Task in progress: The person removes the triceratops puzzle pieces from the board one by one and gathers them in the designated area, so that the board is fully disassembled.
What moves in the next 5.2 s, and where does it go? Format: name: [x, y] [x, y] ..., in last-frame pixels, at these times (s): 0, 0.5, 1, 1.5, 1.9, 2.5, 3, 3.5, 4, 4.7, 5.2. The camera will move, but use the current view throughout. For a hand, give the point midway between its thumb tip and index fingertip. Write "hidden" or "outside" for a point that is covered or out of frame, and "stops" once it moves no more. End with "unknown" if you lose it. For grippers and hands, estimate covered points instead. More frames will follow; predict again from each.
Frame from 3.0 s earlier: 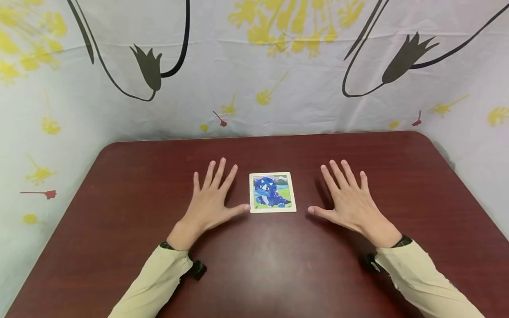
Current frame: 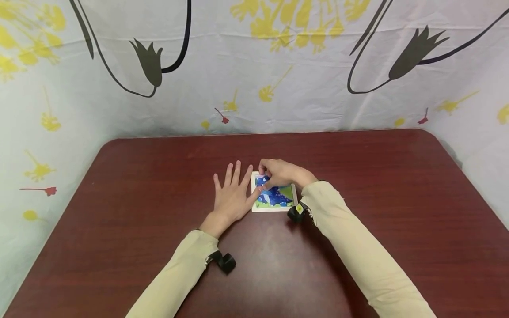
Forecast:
puzzle corner piece with pink sky and blue dinosaur face: [261, 180] [261, 181] [262, 179] [262, 179] [261, 179] [262, 178] [275, 172] [302, 173] [300, 176] stops
right hand: [267, 182] [267, 183] [268, 182] [268, 180] [267, 178] [268, 176] [283, 171] [310, 173] [308, 175] [307, 175] [305, 170]

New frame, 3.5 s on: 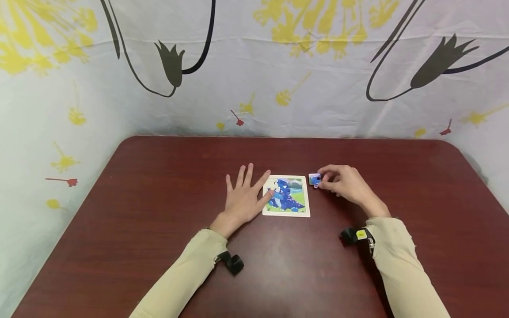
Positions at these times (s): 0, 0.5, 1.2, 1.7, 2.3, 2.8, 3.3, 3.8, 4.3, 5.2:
puzzle edge piece with blue dinosaur frill: [284, 183] [284, 183] [284, 183] [284, 183] [284, 183] [284, 183] [284, 183] [284, 183] [285, 182] [327, 175]
right hand: [323, 180] [321, 182] [320, 181] [318, 176] [285, 186] [286, 187] [285, 187] [287, 183] [289, 183] [335, 176]

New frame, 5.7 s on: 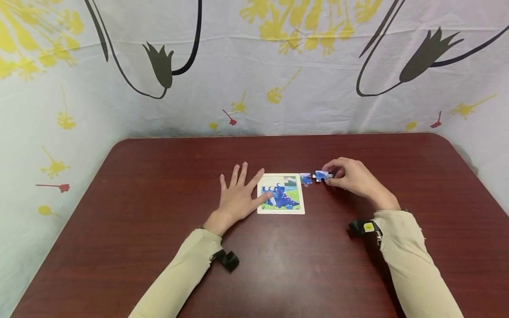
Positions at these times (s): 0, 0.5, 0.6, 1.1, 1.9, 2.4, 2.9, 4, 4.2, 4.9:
right hand: [331, 176] [332, 178] [332, 177] [331, 178] [330, 175] [320, 177] [292, 187] [291, 185] [295, 182] [302, 174]

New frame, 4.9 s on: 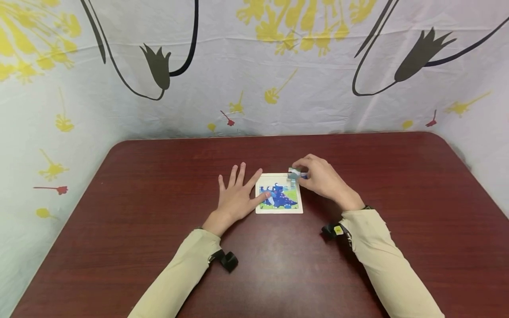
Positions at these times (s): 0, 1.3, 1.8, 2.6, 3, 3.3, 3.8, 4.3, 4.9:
puzzle corner piece with green mountain: [294, 174] [337, 176] stops
right hand: [300, 174] [345, 175] [344, 176] [319, 171] [276, 191] stops

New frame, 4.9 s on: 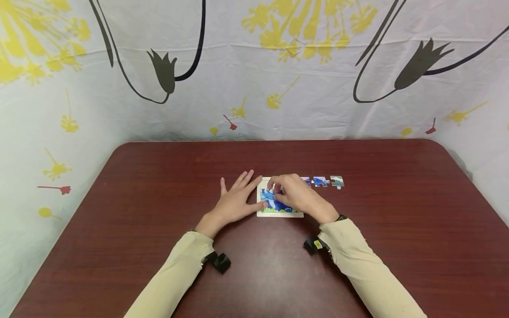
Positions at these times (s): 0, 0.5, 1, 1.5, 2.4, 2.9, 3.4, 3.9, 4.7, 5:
light blue puzzle edge piece: [268, 194] [271, 192] [308, 186] [312, 193] [308, 197] stops
right hand: [275, 193] [281, 190] [319, 184] [323, 190] [318, 194] [319, 194] [309, 186] [288, 196] stops

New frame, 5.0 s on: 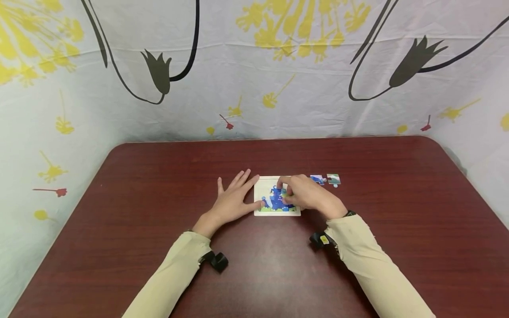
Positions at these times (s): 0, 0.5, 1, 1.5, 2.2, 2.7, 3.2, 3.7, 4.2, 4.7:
dark blue puzzle piece with dinosaur body: [277, 194] [278, 194] [276, 193] [282, 189] [314, 187] [319, 191] stops
right hand: [284, 195] [286, 195] [284, 194] [291, 189] [324, 187] [330, 190] [331, 194] stops

